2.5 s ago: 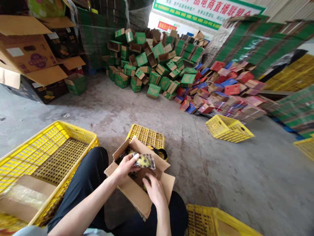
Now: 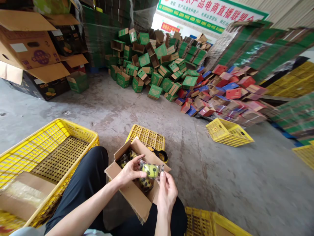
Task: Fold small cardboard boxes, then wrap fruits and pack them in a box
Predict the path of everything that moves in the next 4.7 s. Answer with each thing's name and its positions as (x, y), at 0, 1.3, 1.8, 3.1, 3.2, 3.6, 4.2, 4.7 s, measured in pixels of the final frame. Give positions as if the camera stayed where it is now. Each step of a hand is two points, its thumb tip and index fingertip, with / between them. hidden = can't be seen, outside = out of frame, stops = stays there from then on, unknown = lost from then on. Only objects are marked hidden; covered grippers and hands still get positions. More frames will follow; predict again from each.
yellow-green fruit in black-dotted plastic wrap: (151, 170) (152, 172) (149, 170) (148, 172) (147, 172) (150, 172) (143, 163) (146, 166)
left hand: (146, 175)/(146, 156) (148, 168)/(147, 168) (143, 166)/(144, 164) (144, 173)/(146, 159) (144, 174)/(146, 158) (145, 169)/(147, 161) (139, 158)/(142, 155) (140, 157)/(142, 154)
right hand: (163, 172)/(160, 171) (162, 174)/(160, 174) (160, 175)/(158, 173) (158, 173)/(157, 167) (155, 173)/(155, 167) (152, 176)/(156, 168) (163, 176)/(160, 173) (152, 176)/(151, 173)

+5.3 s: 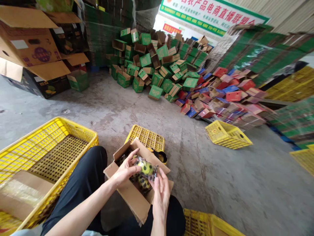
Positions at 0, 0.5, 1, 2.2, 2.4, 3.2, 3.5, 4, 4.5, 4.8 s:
yellow-green fruit in black-dotted plastic wrap: (146, 168) (149, 174) (149, 174) (141, 180) (144, 182) stops
yellow-green fruit in black-dotted plastic wrap: hidden hidden hidden (134, 168) (145, 168) (146, 170) (145, 169) stops
left hand: (141, 168)/(138, 148) (144, 169)/(146, 161) (141, 165)/(142, 156) (134, 157)/(135, 154) (135, 157)/(135, 155) (142, 174)/(145, 163) (142, 174)/(144, 158) (140, 169)/(138, 151) (139, 165)/(144, 161) (138, 161)/(143, 160)
right hand: (157, 177)/(159, 169) (151, 179)/(155, 172) (148, 176)/(154, 166) (145, 168)/(143, 168) (152, 168)/(150, 167) (152, 174)/(152, 169) (151, 177)/(152, 173) (156, 174)/(156, 166) (152, 174)/(153, 173) (152, 173)/(153, 174)

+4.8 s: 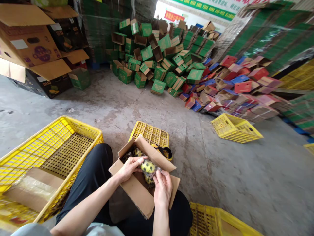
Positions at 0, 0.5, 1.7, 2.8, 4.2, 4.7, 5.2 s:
yellow-green fruit in black-dotted plastic wrap: (149, 167) (152, 168) (151, 166) (158, 160) (158, 167) (161, 164) (162, 167)
left hand: (143, 159)/(148, 157) (144, 162)/(148, 157) (148, 164)/(147, 152) (154, 162)/(147, 147) (154, 157)/(154, 161) (156, 162)/(151, 145) (156, 165)/(154, 153)
right hand: (158, 170)/(159, 171) (164, 173)/(164, 173) (156, 172)/(158, 166) (162, 164)/(162, 158) (166, 164)/(162, 162) (166, 167)/(166, 164) (166, 168)/(167, 162)

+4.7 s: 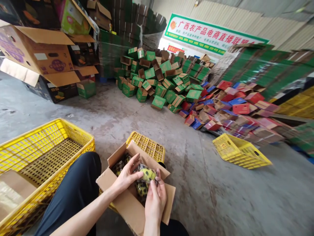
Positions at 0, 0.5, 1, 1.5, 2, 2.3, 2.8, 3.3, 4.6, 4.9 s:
left hand: (143, 173)/(140, 154) (143, 176)/(143, 164) (142, 169)/(143, 168) (144, 172)/(143, 160) (146, 180)/(146, 171) (146, 175)/(145, 163) (140, 170)/(145, 169) (144, 172)/(142, 159) (142, 175)/(142, 170) (143, 174)/(141, 163)
right hand: (154, 180)/(155, 178) (155, 182)/(157, 176) (155, 184)/(156, 182) (157, 185)/(158, 185) (154, 182)/(156, 175) (155, 184)/(158, 180) (154, 184)/(157, 178) (152, 184)/(157, 179) (152, 182)/(152, 178) (153, 186)/(152, 182)

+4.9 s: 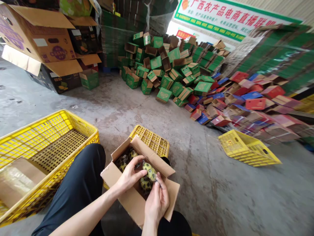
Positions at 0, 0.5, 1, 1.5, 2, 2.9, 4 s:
yellow-green fruit in black-dotted plastic wrap: (150, 172) (147, 167) (152, 172) (145, 182) hidden hidden hidden
yellow-green fruit in black-dotted plastic wrap: hidden hidden hidden (141, 167) (141, 166) (142, 160) (146, 164)
left hand: (148, 170)/(146, 158) (144, 166)/(143, 152) (142, 167)/(140, 149) (132, 173)/(136, 174) (132, 170)/(132, 172) (139, 151)/(140, 153) (142, 165)/(143, 146)
right hand: (157, 182)/(157, 177) (149, 182)/(146, 178) (153, 178)/(157, 173) (153, 177)/(151, 172) (145, 171)/(142, 167) (141, 167)/(143, 159) (154, 171)/(158, 166)

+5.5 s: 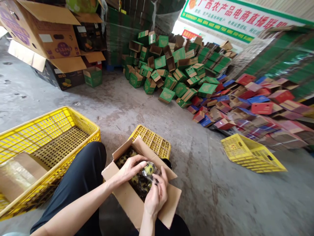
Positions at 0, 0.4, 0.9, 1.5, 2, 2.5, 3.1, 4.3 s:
yellow-green fruit in black-dotted plastic wrap: (150, 170) (147, 168) (152, 171) (149, 169) (150, 173) (152, 174) (150, 171) (143, 178)
left hand: (147, 162)/(149, 161) (146, 167)/(148, 153) (148, 172)/(150, 156) (145, 163)/(147, 164) (146, 161)/(149, 159) (150, 172)/(151, 165) (146, 174)/(149, 156) (140, 156)/(141, 157)
right hand: (155, 180)/(152, 176) (157, 175)/(164, 169) (160, 178)/(161, 176) (158, 177)/(159, 170) (159, 180)/(160, 181) (160, 183)/(161, 182) (158, 177)/(164, 171) (151, 182)/(146, 176)

